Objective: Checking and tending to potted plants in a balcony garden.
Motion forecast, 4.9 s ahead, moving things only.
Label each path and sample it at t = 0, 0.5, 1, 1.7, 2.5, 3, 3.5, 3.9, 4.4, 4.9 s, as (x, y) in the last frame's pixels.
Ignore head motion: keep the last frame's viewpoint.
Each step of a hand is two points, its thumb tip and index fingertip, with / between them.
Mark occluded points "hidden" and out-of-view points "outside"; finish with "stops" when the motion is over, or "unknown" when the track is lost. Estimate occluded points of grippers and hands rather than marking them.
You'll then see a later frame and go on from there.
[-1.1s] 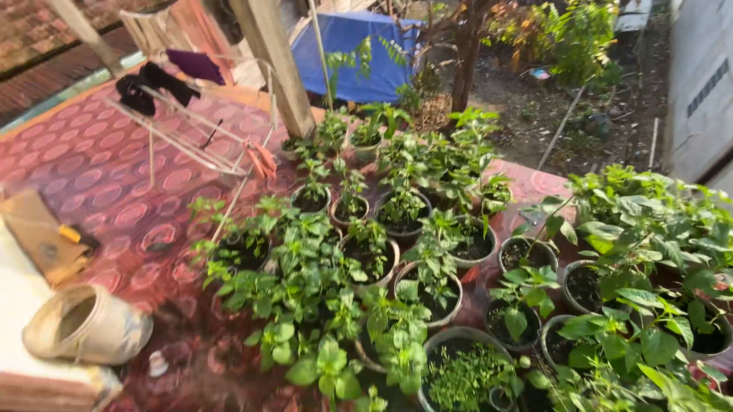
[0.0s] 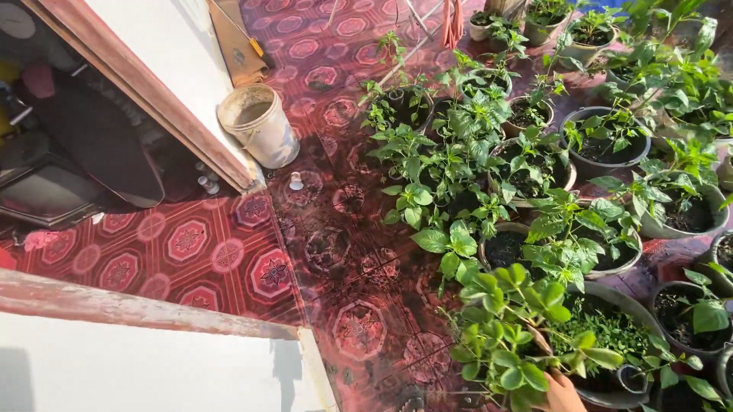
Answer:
small potted strawberry plant: (521, 332) (474, 340) (485, 335) (500, 380) stops
right hand: (543, 371)/(536, 361) (487, 368)/(488, 359) (504, 349)/(500, 343) (523, 367)/(526, 372) (514, 338)/(517, 336) (508, 352)/(509, 355) (506, 358)/(508, 358) (504, 357)/(507, 354) (508, 355)/(511, 350) (520, 355)/(514, 352)

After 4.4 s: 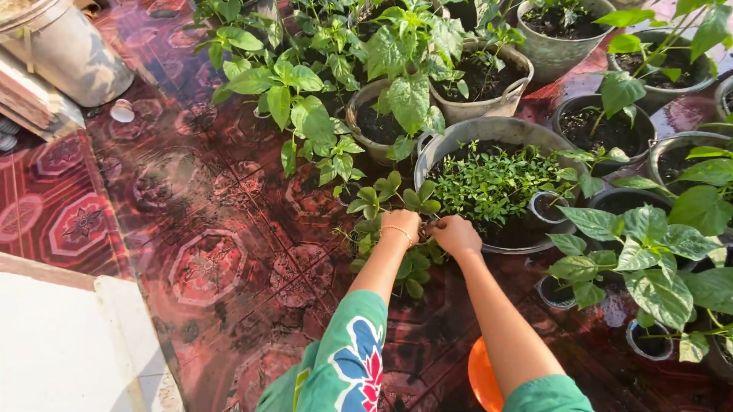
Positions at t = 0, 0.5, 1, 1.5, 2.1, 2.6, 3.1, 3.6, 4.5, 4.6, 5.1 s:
left hand: (410, 235)/(410, 229) (420, 237)/(423, 231) (413, 233)/(415, 227) (440, 231)/(433, 230) (434, 241)/(431, 228) (435, 245)/(433, 236) (421, 243)/(416, 234) (421, 230)/(418, 221) (415, 242)/(419, 212) (415, 242)/(421, 208) (408, 247)/(415, 192)
right hand: (430, 231)/(435, 227) (452, 237)/(445, 238) (469, 250)/(450, 233) (468, 260)/(452, 233) (466, 255)/(458, 255) (457, 268)/(455, 263) (454, 257)/(445, 251) (429, 250)/(426, 243) (426, 222)/(419, 215) (430, 224)/(426, 217) (456, 218)/(454, 221)

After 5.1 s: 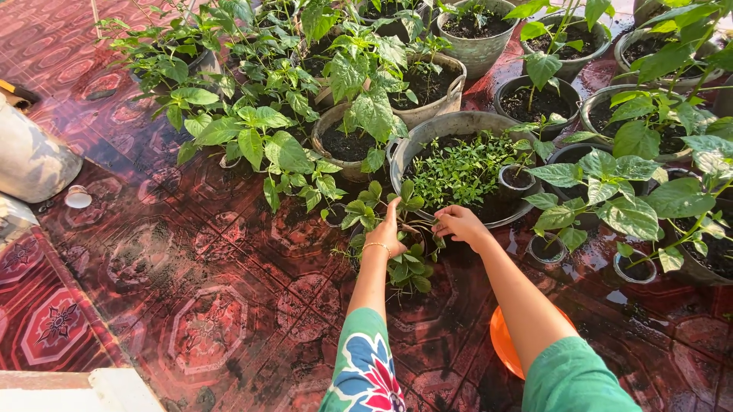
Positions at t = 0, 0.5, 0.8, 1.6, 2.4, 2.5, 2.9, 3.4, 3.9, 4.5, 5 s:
left hand: (402, 251)/(395, 198) (410, 254)/(388, 224) (403, 264)/(405, 240) (405, 269)/(406, 246) (405, 270)/(408, 249) (404, 271)/(407, 249) (406, 273)/(408, 249) (405, 271)/(408, 249) (398, 260)/(412, 243) (410, 271)/(406, 255) (406, 274)/(401, 261)
right hand: (438, 213)/(437, 217) (424, 234)/(415, 226) (422, 235)/(421, 230) (423, 253)/(433, 255) (428, 240)/(425, 240) (427, 238)/(424, 237) (426, 243)/(426, 242) (416, 247)/(425, 242) (431, 246)/(426, 239) (434, 252)/(428, 247) (429, 254)/(428, 248)

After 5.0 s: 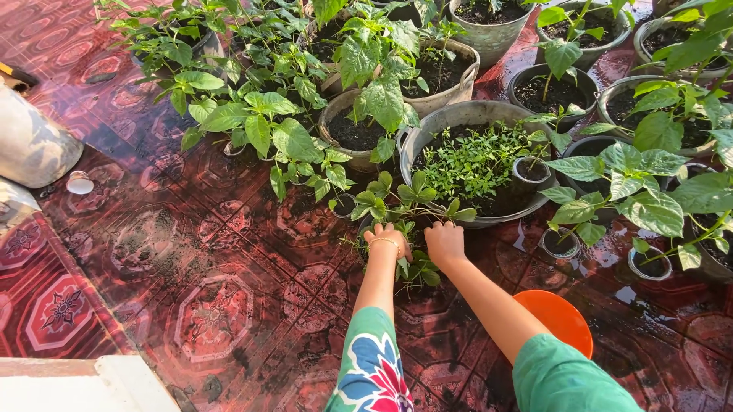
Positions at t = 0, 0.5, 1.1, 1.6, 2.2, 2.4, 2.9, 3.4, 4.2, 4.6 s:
left hand: (411, 264)/(405, 251) (400, 259)/(409, 254) (399, 255)/(411, 250) (402, 258)/(406, 253) (404, 258)/(402, 254) (405, 258)/(401, 255) (409, 258)/(403, 255) (410, 248)/(410, 236) (386, 241)/(388, 235) (376, 242)/(366, 240)
right hand: (434, 245)/(433, 238) (432, 238)/(429, 235) (430, 239)/(430, 241) (432, 240)/(431, 240) (426, 237)/(425, 237) (425, 237)/(424, 236) (429, 228)/(430, 229) (435, 216)/(438, 216) (482, 235)/(479, 233) (439, 222)/(436, 219)

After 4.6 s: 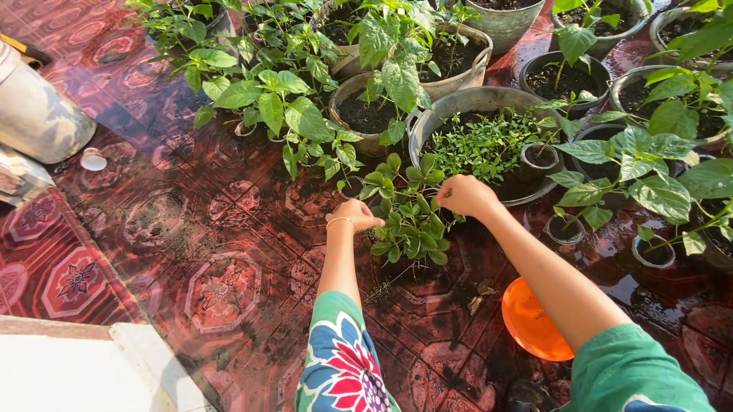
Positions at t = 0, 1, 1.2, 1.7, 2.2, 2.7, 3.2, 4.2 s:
left hand: (378, 222)/(369, 220) (374, 240)/(368, 241) (388, 234)/(384, 236) (393, 233)/(393, 236) (400, 232)/(396, 236) (387, 225)/(386, 222) (411, 257)/(412, 252) (415, 277)/(411, 251)
right hand: (440, 205)/(438, 202) (403, 243)/(405, 242) (409, 242)/(405, 236) (419, 243)/(411, 231) (420, 244)/(414, 232) (415, 235)/(415, 227) (408, 226)/(413, 221) (406, 238)/(399, 224)

